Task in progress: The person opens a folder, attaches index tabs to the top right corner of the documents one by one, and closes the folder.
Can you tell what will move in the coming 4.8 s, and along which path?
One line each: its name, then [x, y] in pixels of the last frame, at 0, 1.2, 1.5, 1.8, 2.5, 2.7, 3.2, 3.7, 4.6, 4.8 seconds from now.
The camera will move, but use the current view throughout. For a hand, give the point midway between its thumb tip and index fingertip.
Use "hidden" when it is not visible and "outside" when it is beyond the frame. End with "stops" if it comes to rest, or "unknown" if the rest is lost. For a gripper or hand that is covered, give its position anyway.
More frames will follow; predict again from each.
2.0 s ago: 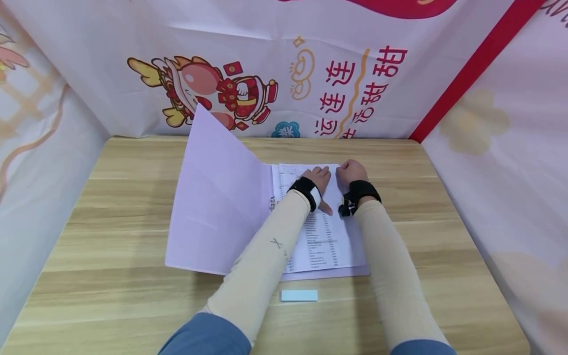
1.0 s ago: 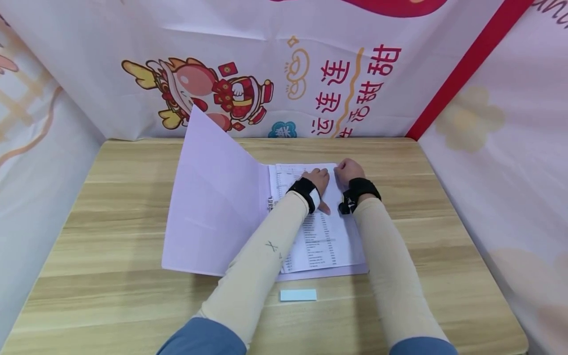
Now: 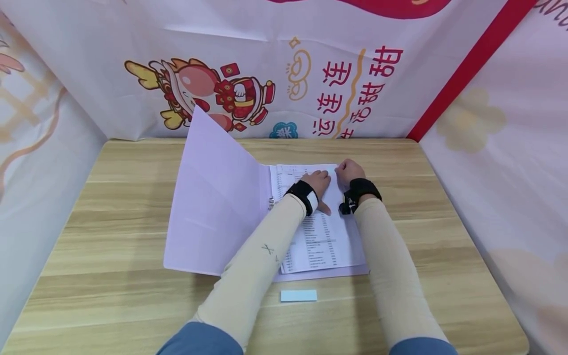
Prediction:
left hand: [326, 195] [332, 186] [336, 183] [334, 201] [324, 232] [321, 235] [321, 241] [320, 240] [321, 241] [325, 242]
right hand: [335, 171] [339, 165] [342, 163] [347, 167] [350, 217] [350, 228] [349, 238] stops

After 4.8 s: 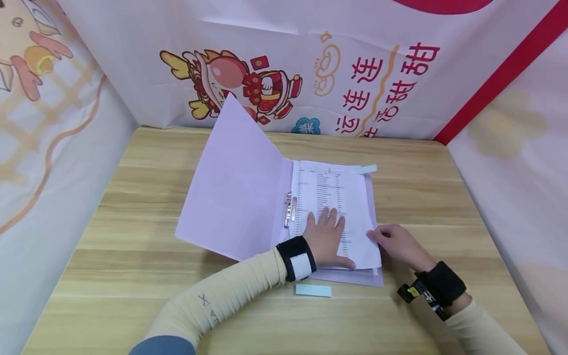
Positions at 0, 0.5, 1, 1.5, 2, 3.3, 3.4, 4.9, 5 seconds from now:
lavender folder: [282, 206] [282, 206] [282, 206] [282, 206] [282, 206] [269, 208] [269, 208] [275, 210] [276, 210]
printed paper sheet: [333, 210] [331, 209] [330, 207] [331, 200] [312, 198] [259, 204] stops
light blue index tab: [367, 169] [367, 169] [367, 169] [364, 163] [334, 130] [237, 154] stops
left hand: [345, 241] [354, 250] [348, 243] [330, 218] [283, 221] [218, 233] [216, 237] [219, 244] [219, 244]
right hand: [365, 239] [362, 228] [362, 220] [356, 218] [329, 204] [283, 188] [283, 187] [278, 195] [274, 198]

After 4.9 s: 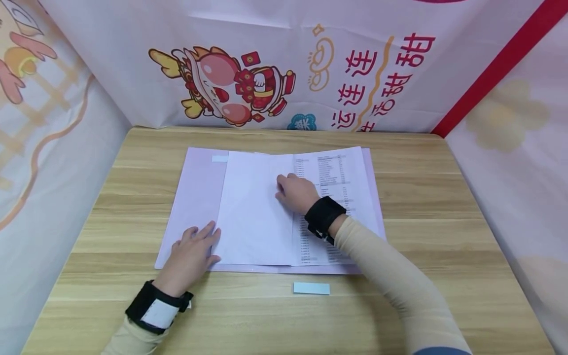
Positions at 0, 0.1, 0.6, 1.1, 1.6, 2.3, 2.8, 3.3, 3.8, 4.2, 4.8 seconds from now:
left hand: [215, 245] [215, 245] [215, 245] [215, 246] [214, 240] [218, 226] [247, 235] [268, 252] [282, 270] [287, 282] [288, 283]
right hand: [273, 193] [270, 197] [259, 208] [259, 208] [258, 212] [258, 212] [265, 211] [293, 225] [316, 255] [316, 275] [315, 292]

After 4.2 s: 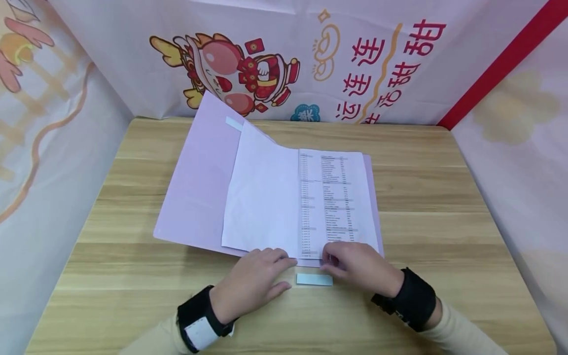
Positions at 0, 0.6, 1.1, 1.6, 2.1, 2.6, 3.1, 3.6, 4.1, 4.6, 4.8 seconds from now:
pad of light blue index tabs: [314, 279] [315, 280] [321, 270] [322, 242] [319, 242] [321, 244] [317, 240] [310, 237] stops
left hand: [290, 274] [291, 275] [292, 275] [296, 256] [314, 252] [313, 255] [306, 246] [293, 235] stops
right hand: [319, 268] [318, 284] [325, 277] [325, 254] [313, 252] [309, 253] [312, 254] [320, 240] [312, 238] stops

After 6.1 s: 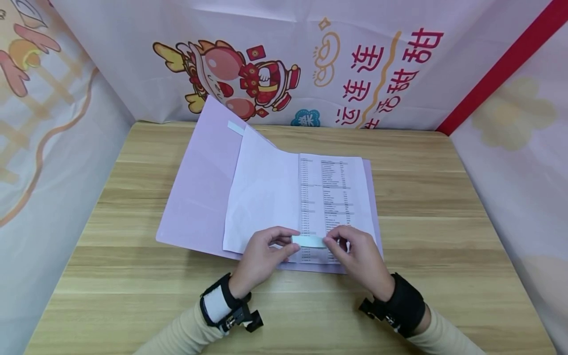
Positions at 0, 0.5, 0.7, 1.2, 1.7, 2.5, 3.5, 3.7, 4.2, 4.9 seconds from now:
pad of light blue index tabs: [308, 242] [305, 240] [304, 242] [301, 244] [303, 248] [301, 261] stops
light blue index tab: hidden [314, 237] [313, 239] [312, 240] [314, 242] [312, 258] [315, 259] [316, 257] [318, 256] [321, 253]
left hand: [296, 240] [297, 242] [297, 243] [299, 245] [298, 246] [299, 261] stops
right hand: [320, 242] [319, 241] [320, 240] [321, 240] [321, 242] [319, 252] [323, 251] [325, 249] [328, 247] [333, 242]

